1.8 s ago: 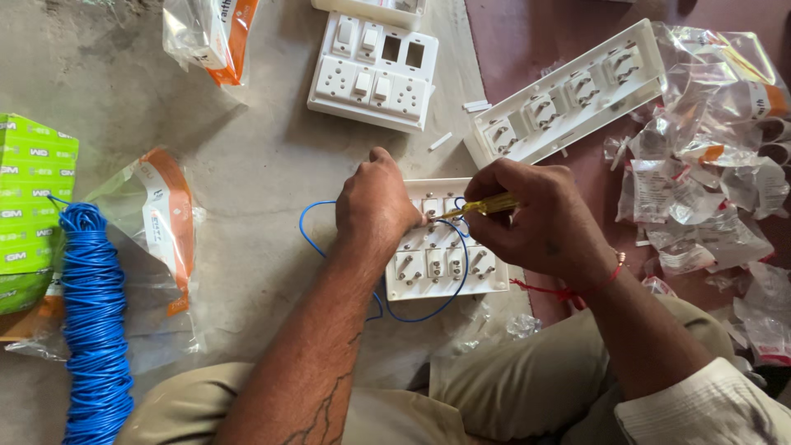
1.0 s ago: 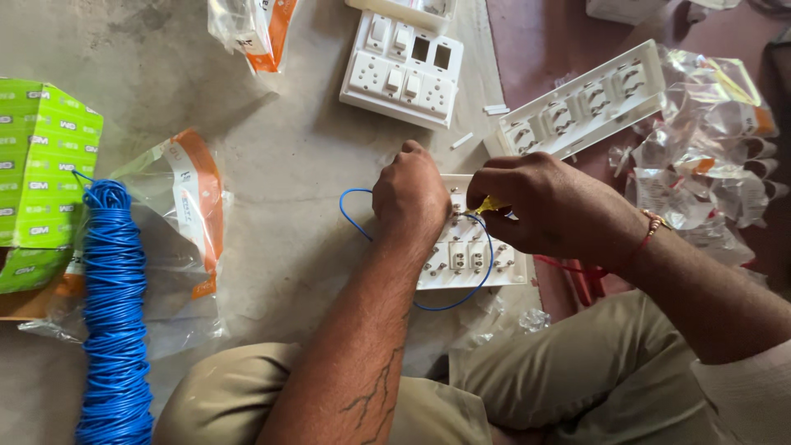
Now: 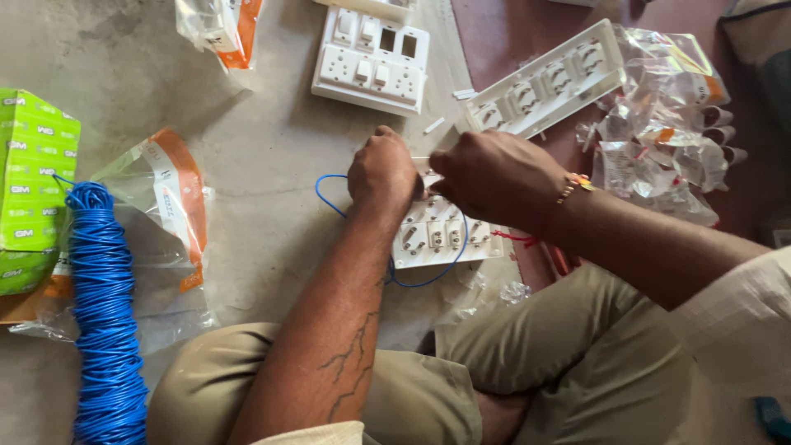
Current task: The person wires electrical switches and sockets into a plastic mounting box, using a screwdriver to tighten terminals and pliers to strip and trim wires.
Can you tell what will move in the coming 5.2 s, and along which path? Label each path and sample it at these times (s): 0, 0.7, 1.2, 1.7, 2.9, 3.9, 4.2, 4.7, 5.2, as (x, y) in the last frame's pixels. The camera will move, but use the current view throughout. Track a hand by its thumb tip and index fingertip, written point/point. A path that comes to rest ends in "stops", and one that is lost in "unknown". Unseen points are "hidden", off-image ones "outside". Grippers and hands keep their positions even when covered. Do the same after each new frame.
left hand: (419, 185)/(382, 144) (427, 194)/(379, 140) (426, 194)/(379, 141) (427, 193)/(379, 139) (421, 190)/(380, 139) (413, 182)/(386, 144) (401, 167)/(388, 146) (395, 150)/(392, 144) (395, 151)/(392, 144)
right hand: (445, 192)/(454, 182) (454, 195)/(453, 184) (458, 195)/(457, 178) (453, 192)/(458, 178) (450, 192)/(450, 178) (448, 195)/(470, 182) (437, 193)/(449, 181) (454, 187)/(477, 174) (460, 186)/(475, 178)

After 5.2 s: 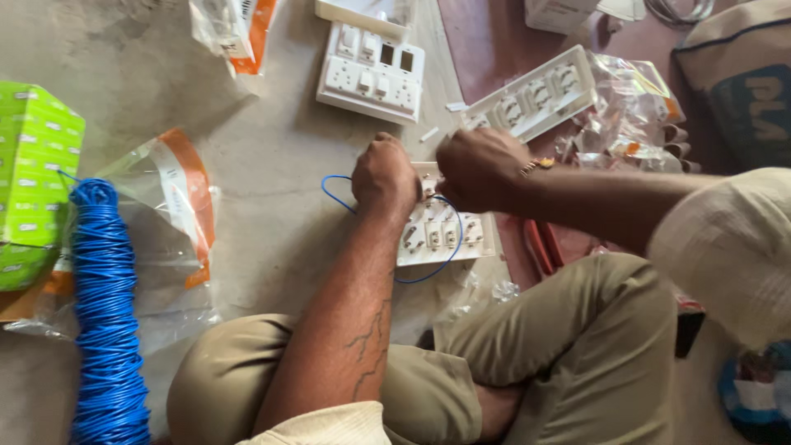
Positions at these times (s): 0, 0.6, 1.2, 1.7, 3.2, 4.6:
length of blue wire: (324, 184) (321, 185) (322, 188) (322, 187) (310, 185) (368, 243)
left hand: (390, 158)/(387, 152) (409, 182)/(382, 150) (398, 168)/(381, 152) (421, 195)/(383, 157) (417, 198)/(375, 153) (369, 188)/(368, 186)
right hand: (453, 186)/(467, 179) (458, 197)/(471, 195) (450, 195)/(459, 191) (458, 193)/(472, 190) (493, 160)/(507, 172) (443, 209)/(438, 191)

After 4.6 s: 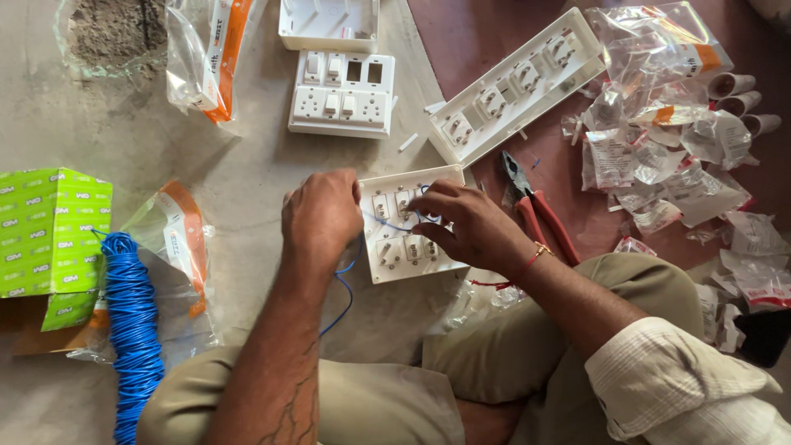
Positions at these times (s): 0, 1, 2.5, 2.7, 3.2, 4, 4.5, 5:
red-handled pliers: (533, 201) hidden (429, 243) (430, 239) (428, 229) (429, 229) (416, 234) (420, 224)
length of blue wire: (346, 269) (369, 268) (371, 251) (371, 249) (370, 249) (369, 252) (378, 247) (369, 248)
left hand: (351, 210)/(353, 208) (366, 221)/(360, 211) (370, 200)/(373, 204) (371, 202)/(373, 206) (380, 197)/(384, 205) (383, 199)/(385, 203) (378, 195)/(373, 199) (378, 187)/(374, 195)
right hand: (416, 231)/(411, 211) (458, 178)/(459, 168) (439, 280)/(432, 276) (441, 279)/(435, 280) (435, 267)/(430, 270) (425, 264)/(439, 281) (423, 263)/(412, 275) (419, 254)/(412, 271)

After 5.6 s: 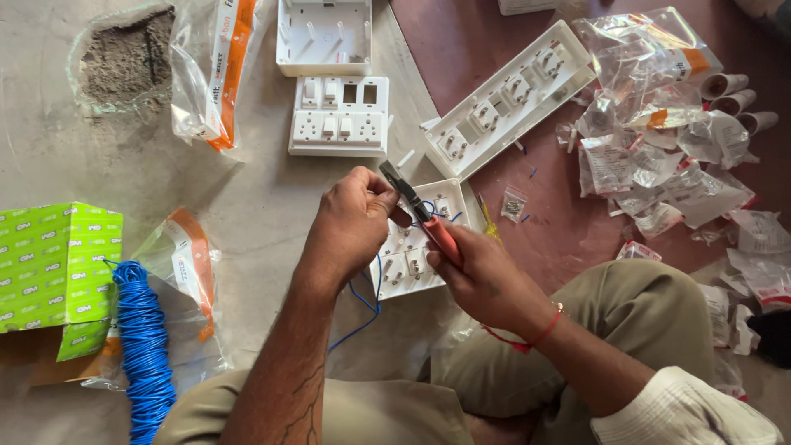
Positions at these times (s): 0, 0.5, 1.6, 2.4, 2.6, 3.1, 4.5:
red-handled pliers: (426, 219) (430, 217) (457, 191) (465, 209) (459, 214) (456, 217) (476, 189)
length of blue wire: (378, 269) (375, 274) (395, 222) (406, 210) (408, 210) (395, 208) (403, 215)
left hand: (390, 190)/(390, 195) (390, 192)/(397, 201) (416, 212)/(413, 203) (430, 202)/(429, 206) (432, 207)/(430, 213) (418, 201)/(423, 202) (430, 208)/(407, 230)
right hand: (428, 254)/(427, 240) (432, 245)/(437, 222) (460, 219)/(451, 232) (481, 241)/(483, 232) (478, 239)/(472, 217) (466, 241)/(466, 229) (477, 203)/(471, 220)

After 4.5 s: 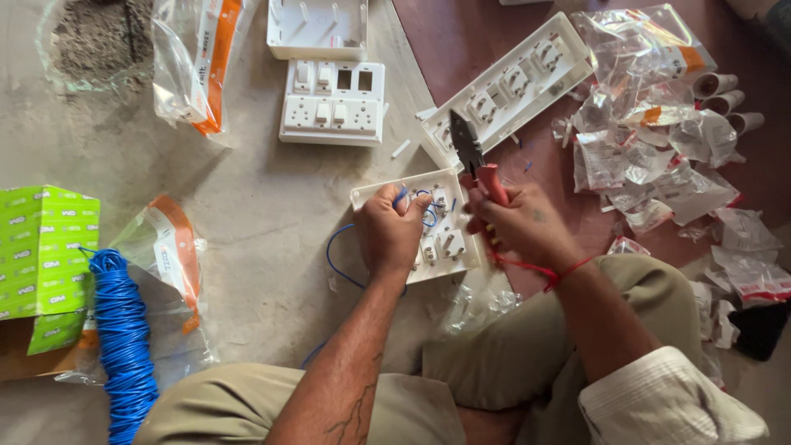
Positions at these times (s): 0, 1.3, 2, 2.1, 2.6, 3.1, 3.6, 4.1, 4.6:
yellow screwdriver: hidden (480, 178) (446, 193) (442, 191) (442, 195) (438, 195) (434, 200) (449, 198) (432, 218)
length of blue wire: (398, 201) (381, 249) (389, 265) (387, 266) (385, 268) (381, 268) (379, 271) (383, 270) (379, 265)
left hand: (426, 194)/(402, 217) (364, 179)/(367, 185) (406, 198)/(408, 191) (405, 198)/(410, 194) (412, 206)/(414, 204) (412, 209)/(414, 203) (412, 215)/(411, 211) (416, 215)/(416, 210) (412, 207)/(415, 205)
right hand: (474, 190)/(467, 208) (482, 183)/(487, 175) (417, 197)/(410, 169) (417, 200)/(411, 183) (423, 203)/(425, 195) (426, 207)/(429, 200) (421, 214)/(432, 210) (431, 218)/(425, 210) (425, 222)/(421, 210)

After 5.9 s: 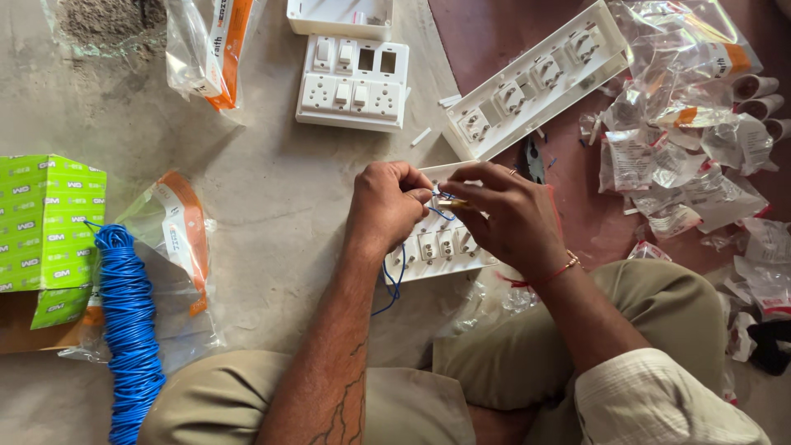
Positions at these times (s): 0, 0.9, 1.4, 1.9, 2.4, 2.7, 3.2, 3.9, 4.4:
yellow screwdriver: (457, 204) (450, 207) (485, 184) (466, 193) (465, 193) (456, 202) (474, 181) (464, 184) (470, 194)
length of blue wire: (403, 255) (403, 252) (402, 260) (405, 255) (406, 254) (405, 254) (407, 258) (400, 249) (411, 235)
left hand: (427, 193)/(427, 191) (425, 193)/(429, 194) (438, 201)/(441, 193) (438, 196)/(443, 193) (435, 191)/(438, 190) (433, 197)/(435, 194) (440, 202)/(444, 196) (426, 193)/(424, 186) (390, 198)/(400, 195)
right hand: (453, 203)/(444, 183) (442, 204)/(438, 186) (458, 199)/(459, 205) (454, 201)/(455, 195) (446, 204)/(455, 182) (451, 201)/(449, 190) (454, 199)/(457, 209) (441, 191)/(447, 183) (460, 201)/(456, 180)

